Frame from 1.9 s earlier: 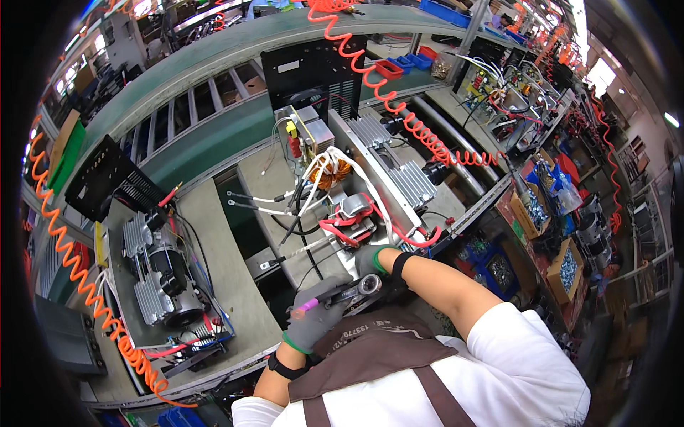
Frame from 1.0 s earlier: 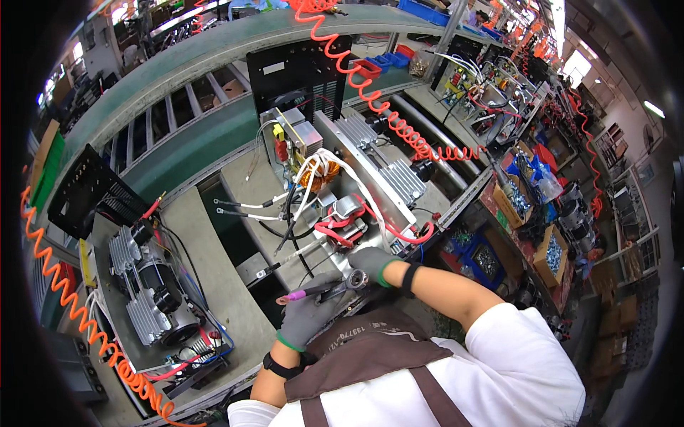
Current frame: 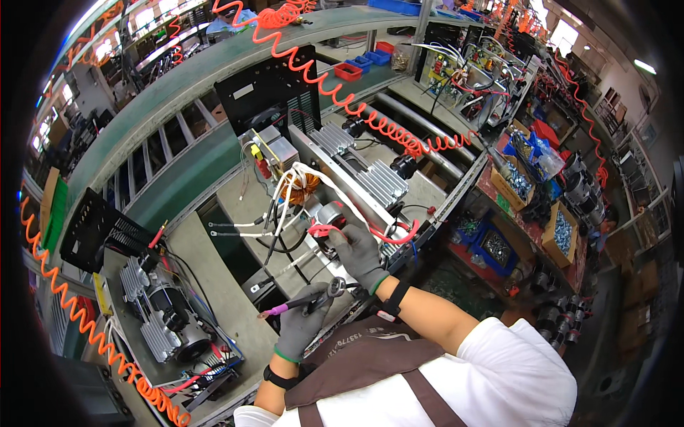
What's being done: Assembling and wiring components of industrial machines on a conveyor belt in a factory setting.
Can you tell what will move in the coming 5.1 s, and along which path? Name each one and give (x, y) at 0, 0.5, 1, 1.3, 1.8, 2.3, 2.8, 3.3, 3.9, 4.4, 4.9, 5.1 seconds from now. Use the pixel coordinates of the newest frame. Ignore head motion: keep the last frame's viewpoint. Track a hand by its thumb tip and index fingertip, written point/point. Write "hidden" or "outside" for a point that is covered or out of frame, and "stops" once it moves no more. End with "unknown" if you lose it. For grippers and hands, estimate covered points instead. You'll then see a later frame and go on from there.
silver ratchet wrench: (318, 301) (349, 300) (339, 297) (334, 291) (325, 300) (334, 302) (327, 301) (335, 302) (326, 302) (326, 302) (338, 302) (330, 299)
black cable with pink-sleeved lug: (299, 302) (365, 278) (421, 248) (425, 251) (426, 259) (425, 268) (427, 269) (426, 268) (425, 271) stops
left hand: (331, 300)/(326, 288) (352, 303)/(353, 271) (341, 287)/(338, 280) (341, 291)/(342, 283) (344, 296)/(346, 289) (344, 298)/(345, 289) (339, 295)/(341, 290) (343, 298)/(346, 289) (339, 298)/(342, 291) (342, 294)/(345, 288) (343, 296)/(348, 288) (341, 296)/(340, 289)
right hand: (327, 238)/(334, 242) (357, 284)/(352, 273) (375, 273)/(375, 267) (376, 274)/(375, 269) (372, 279)/(368, 271) (371, 280)/(367, 274) (371, 281)/(367, 273) (371, 278)/(369, 271) (370, 281)/(367, 275) stops

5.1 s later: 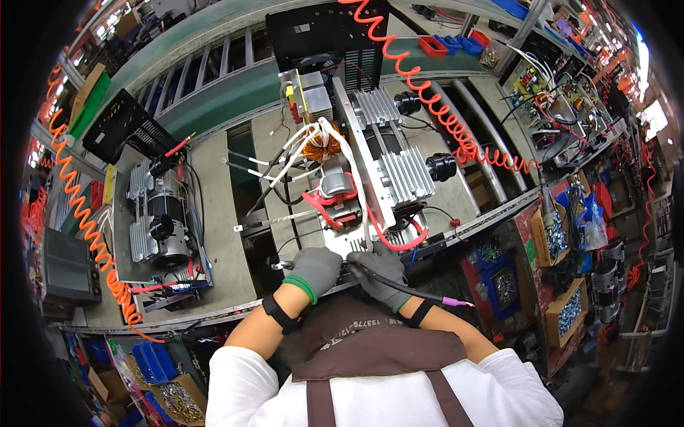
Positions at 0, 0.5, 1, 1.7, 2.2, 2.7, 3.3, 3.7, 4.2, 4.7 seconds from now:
silver ratchet wrench: (312, 266) (306, 264) (304, 265) (303, 265) (308, 266) (304, 266) (302, 265) (304, 264) (311, 269) (298, 270)
black cable with pink-sleeved lug: (406, 290) (404, 293) (396, 298) (403, 287) (408, 276) stops
right hand: (355, 268)/(353, 260) (353, 270)/(350, 250) (355, 273)/(349, 250) (375, 283)/(373, 263) (405, 265)/(404, 256) (368, 293)/(366, 287) (383, 290)/(388, 293) (389, 291)/(393, 287) (396, 291)/(399, 288) (400, 289)/(395, 277)

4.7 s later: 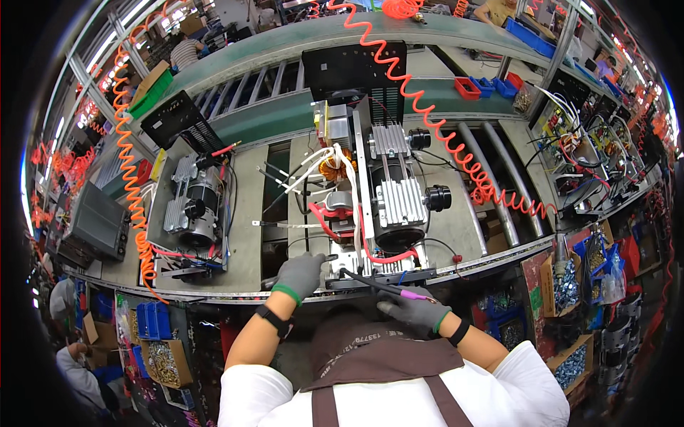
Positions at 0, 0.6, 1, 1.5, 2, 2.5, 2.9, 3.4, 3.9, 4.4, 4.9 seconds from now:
silver ratchet wrench: (299, 271) (337, 159) (340, 157) (345, 163) (285, 316) hidden hidden hidden hidden hidden hidden
black cable with pink-sleeved lug: (383, 286) (366, 265) (364, 267) (343, 246) (343, 246) (343, 246) (343, 246) (343, 246) (343, 246) (387, 347) (485, 379)
left hand: (319, 274)/(321, 263) (349, 168)/(350, 178) (352, 159)/(350, 176) (356, 166)/(351, 173) (287, 325)/(284, 312) (186, 365)/(182, 357) (182, 341)/(176, 334) (172, 349)/(163, 344) (170, 366)/(166, 362) (366, 331)/(369, 321) (457, 364)/(455, 365)
right hand: (383, 306)/(383, 296) (346, 273)/(347, 252) (345, 280)/(347, 274) (397, 298)/(391, 292) (372, 284)/(373, 281) (352, 260)/(356, 243) (353, 301)/(362, 298) (375, 305)/(373, 313) (351, 308)/(351, 309) (378, 351)/(380, 347) (532, 347)/(532, 339)

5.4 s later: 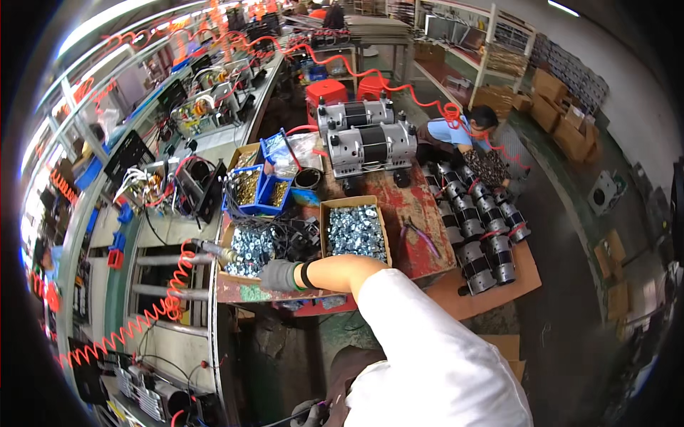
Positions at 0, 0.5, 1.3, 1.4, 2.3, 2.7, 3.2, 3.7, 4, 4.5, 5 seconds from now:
black cable with pink-sleeved lug: (289, 417) outside hidden hidden hidden hidden hidden outside stops
black plastic cable clamp: hidden (180, 153) outside outside outside outside outside hidden hidden hidden hidden
open machine chassis with compressor and wiring: (144, 395) (144, 395) (144, 395) (144, 395) (144, 395) (144, 395) (144, 395) (144, 395) (144, 395) (144, 395) (149, 411)
left hand: (319, 408)/(320, 402) outside/(272, 423) outside outside unknown
right hand: (275, 288)/(273, 285) (181, 173)/(183, 157) outside outside outside outside outside outside/(202, 426) (219, 415)/(217, 410) outside/(198, 425) outside

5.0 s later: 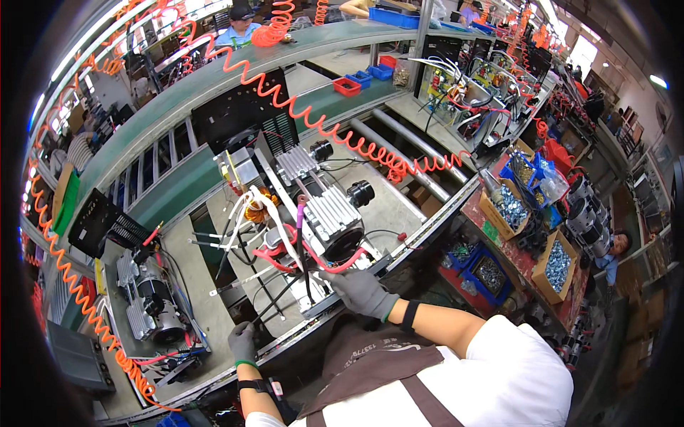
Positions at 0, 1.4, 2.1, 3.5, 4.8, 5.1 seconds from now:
open machine chassis with compressor and wiring: (283, 208) (274, 211) (297, 202) (311, 210) stops
thin red-handled brush: hidden hidden hidden hidden (574, 197) (496, 243)
left hand: (251, 325)/(250, 323) (311, 317)/(306, 315) (386, 244)/(382, 235) (253, 294)/(233, 292) (317, 290)/(298, 291) (341, 273)/(328, 272)
right hand: (339, 288)/(322, 273) (373, 258)/(370, 253) (396, 175)/(392, 169) (556, 192)/(559, 193) (576, 191)/(567, 193) (507, 234)/(494, 237)

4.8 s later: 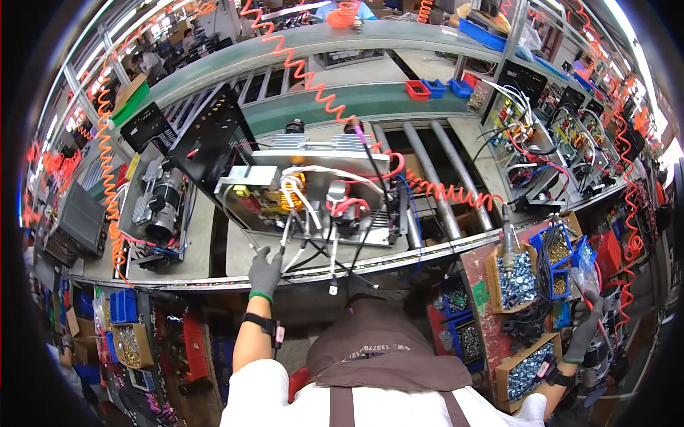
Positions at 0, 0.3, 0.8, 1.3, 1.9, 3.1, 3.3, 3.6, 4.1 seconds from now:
thin red-handled brush: (590, 304) (436, 303) (289, 277) (302, 263) (289, 295) hidden hidden hidden hidden
left hand: (279, 256)/(267, 249) (309, 253)/(305, 248) (329, 277)/(339, 265) (334, 293)/(337, 274) (324, 292)/(325, 279) (293, 284)/(281, 272) (294, 289)/(286, 279) (289, 295)/(279, 282) (284, 360)/(275, 357)
right hand: (596, 299)/(585, 295) (452, 300)/(439, 296) (282, 271)/(280, 258) (299, 256)/(298, 240) (283, 283)/(277, 271) (586, 302)/(590, 295) (580, 299)/(583, 296) (537, 260)/(535, 255) (513, 258)/(505, 255)

